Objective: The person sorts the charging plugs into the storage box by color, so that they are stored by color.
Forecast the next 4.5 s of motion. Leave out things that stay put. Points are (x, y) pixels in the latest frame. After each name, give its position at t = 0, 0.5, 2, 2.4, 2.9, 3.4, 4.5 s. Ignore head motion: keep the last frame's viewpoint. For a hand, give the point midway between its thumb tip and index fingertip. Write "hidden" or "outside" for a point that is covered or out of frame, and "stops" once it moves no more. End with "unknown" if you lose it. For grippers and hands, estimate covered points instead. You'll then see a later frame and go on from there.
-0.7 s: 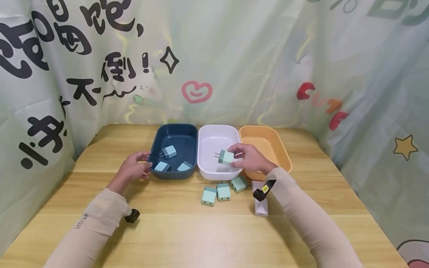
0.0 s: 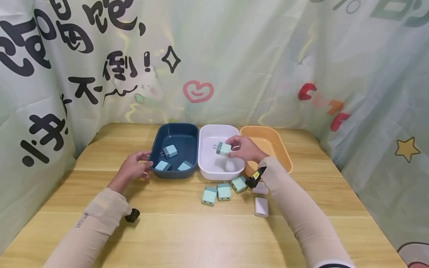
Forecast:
mint green charging plug: (224, 149) (223, 147) (224, 161) stops
right hand: (230, 151) (229, 148) (239, 158) (243, 166) (247, 177) (248, 187) (243, 190)

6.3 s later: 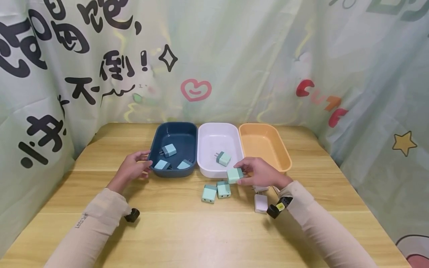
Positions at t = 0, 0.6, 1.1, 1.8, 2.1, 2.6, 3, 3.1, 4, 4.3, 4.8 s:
mint green charging plug: (235, 175) (232, 165) (227, 155) (222, 147) (222, 146) (220, 141) (219, 139) (219, 139) (208, 142) stops
right hand: (239, 176) (236, 167) (232, 158) (227, 148) (226, 147) (224, 142) (222, 140) (222, 140) (223, 140) (225, 143) (228, 150)

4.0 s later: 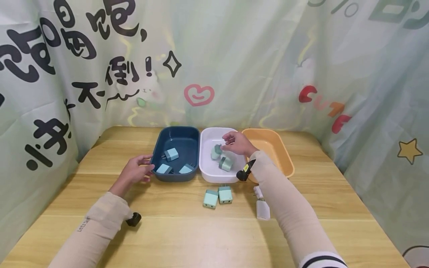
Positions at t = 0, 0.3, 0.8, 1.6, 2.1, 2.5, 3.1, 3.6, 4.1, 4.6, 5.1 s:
right hand: (225, 144) (227, 147) (231, 154) (232, 166) (235, 177) (235, 186) (234, 196) stops

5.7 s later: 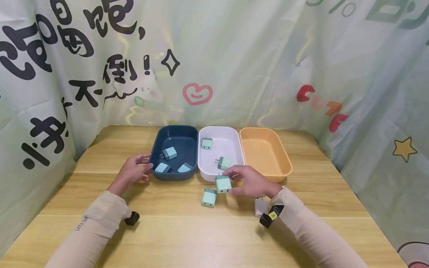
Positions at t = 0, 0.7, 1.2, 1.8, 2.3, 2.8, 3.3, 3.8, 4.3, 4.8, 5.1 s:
mint green charging plug: (223, 184) (221, 172) (221, 163) (221, 156) (222, 151) (221, 147) (222, 145) (222, 145) (216, 151) stops
right hand: (229, 185) (227, 173) (227, 165) (227, 157) (228, 153) (227, 148) (227, 146) (228, 146) (229, 144) (231, 150) (229, 155)

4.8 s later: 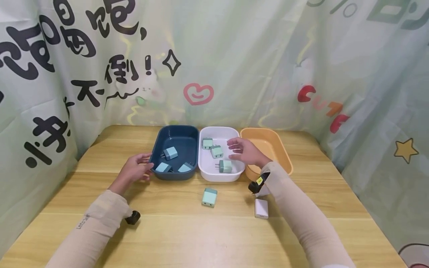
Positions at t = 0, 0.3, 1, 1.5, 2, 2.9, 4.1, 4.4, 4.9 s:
right hand: (231, 151) (229, 155) (223, 170) (219, 181) (214, 192) (211, 198) stops

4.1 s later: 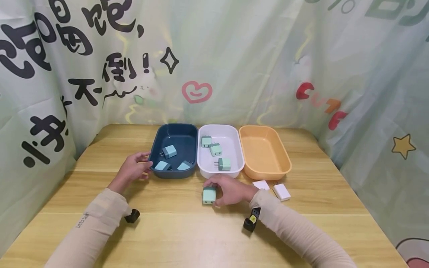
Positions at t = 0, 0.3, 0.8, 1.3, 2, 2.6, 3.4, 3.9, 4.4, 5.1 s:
mint green charging plug: (209, 195) (209, 194) (208, 193) (209, 186) (209, 175) (210, 166) (210, 156) (210, 153) (210, 152) (208, 163)
right hand: (212, 196) (212, 196) (212, 194) (213, 186) (214, 175) (213, 167) (213, 156) (212, 153) stops

